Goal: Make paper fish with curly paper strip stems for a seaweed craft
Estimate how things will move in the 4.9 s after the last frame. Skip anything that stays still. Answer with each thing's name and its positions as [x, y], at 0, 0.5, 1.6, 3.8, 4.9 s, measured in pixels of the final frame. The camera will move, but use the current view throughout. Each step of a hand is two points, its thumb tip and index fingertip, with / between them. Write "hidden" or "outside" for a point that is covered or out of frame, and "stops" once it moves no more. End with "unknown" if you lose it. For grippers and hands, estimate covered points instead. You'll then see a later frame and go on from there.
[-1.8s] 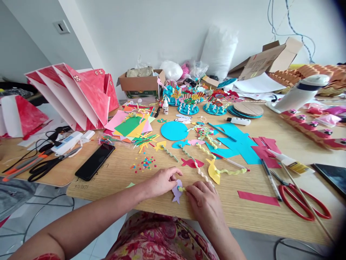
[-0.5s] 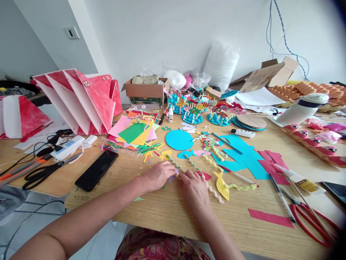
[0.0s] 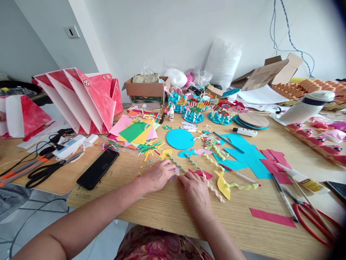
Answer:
left hand: [174, 176]/[178, 177] [173, 173]/[177, 175] [166, 162]/[174, 164] [197, 153]/[198, 153] [182, 207]/[188, 197]
right hand: [183, 182]/[180, 183] [183, 182]/[179, 183] [184, 180]/[179, 182] [227, 205]/[218, 199] [193, 200]/[191, 203]

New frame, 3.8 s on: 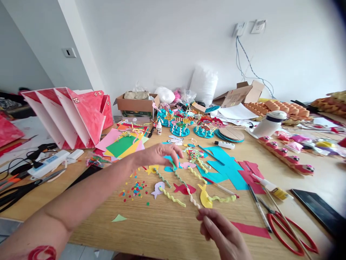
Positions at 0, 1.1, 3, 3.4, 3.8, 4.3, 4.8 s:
green paper fish: hidden [169, 221] [170, 224] [170, 225] [169, 225] [168, 224] [169, 229]
glue bottle with yellow label: [274, 189] [274, 189] [316, 191] [316, 179] outside [220, 220] [209, 215]
left hand: [176, 167]/[177, 168] [165, 225]/[171, 213] [161, 226]/[173, 236] [161, 227]/[173, 237] [163, 229]/[172, 234] [159, 232]/[169, 235] outside/[173, 234]
right hand: [203, 219]/[197, 214] [176, 217]/[174, 220] [303, 191]/[312, 190] [309, 181]/[312, 180] outside [217, 224]/[218, 210] [207, 216]/[207, 213]

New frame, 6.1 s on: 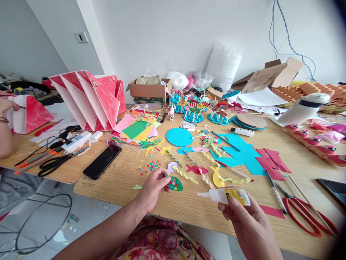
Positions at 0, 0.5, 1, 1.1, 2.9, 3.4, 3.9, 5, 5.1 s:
green paper fish: [175, 184] [175, 173] [177, 174] [177, 174] [158, 151] [162, 155] [166, 171] [182, 194] [181, 194]
glue bottle with yellow label: [228, 196] [228, 197] [233, 196] [234, 197] hidden hidden [236, 203] [203, 194] [202, 193]
left hand: [174, 178]/[168, 178] [175, 173]/[171, 173] [177, 178]/[170, 176] [177, 178]/[170, 176] [160, 155]/[155, 158] [162, 158]/[157, 159] [168, 174]/[169, 173] [177, 206]/[182, 206] [177, 206]/[182, 206]

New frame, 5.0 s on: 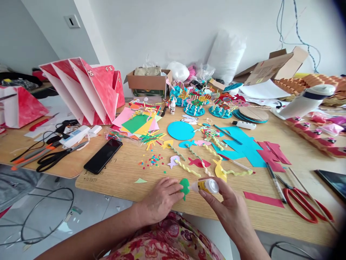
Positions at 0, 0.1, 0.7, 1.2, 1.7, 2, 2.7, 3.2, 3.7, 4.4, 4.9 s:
glue bottle with yellow label: [208, 186] [206, 186] [201, 182] [199, 183] [204, 181] [199, 180] [197, 176] [201, 179] [199, 180] [201, 182] [202, 179]
right hand: [201, 189]/[202, 184] [199, 189]/[202, 185] [195, 183]/[199, 187] [193, 181]/[198, 188] [197, 181]/[202, 186] [192, 182]/[198, 187] [192, 181]/[192, 180] [195, 181]/[198, 183] [192, 181]/[195, 184] [195, 183]/[197, 184] [195, 182]/[196, 182]

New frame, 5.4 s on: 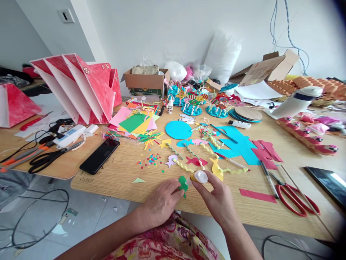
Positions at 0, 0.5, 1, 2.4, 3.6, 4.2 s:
glue bottle with yellow label: [200, 177] [198, 179] [198, 179] [227, 176] [298, 168] [305, 170]
left hand: [182, 196]/[186, 196] [182, 196]/[187, 195] [183, 196]/[188, 194] [178, 196]/[184, 196] [171, 193]/[183, 193] [172, 193]/[184, 193]
right hand: [193, 179]/[195, 179] [193, 182]/[195, 182] [191, 181]/[193, 181] [230, 178]/[228, 172] [302, 166]/[304, 170] [305, 181]/[303, 189]

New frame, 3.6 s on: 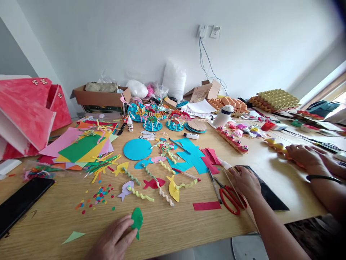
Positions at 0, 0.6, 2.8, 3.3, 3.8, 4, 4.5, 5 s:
curly yellow strip: hidden hidden hidden hidden hidden hidden [100, 108] [114, 116]
left hand: [121, 239]/[137, 231] [122, 238]/[138, 231] [90, 152]/[95, 153] [103, 119]/[103, 118] [112, 120]/[111, 118] unknown
right hand: [231, 168]/[234, 170] [234, 181]/[235, 187] unknown

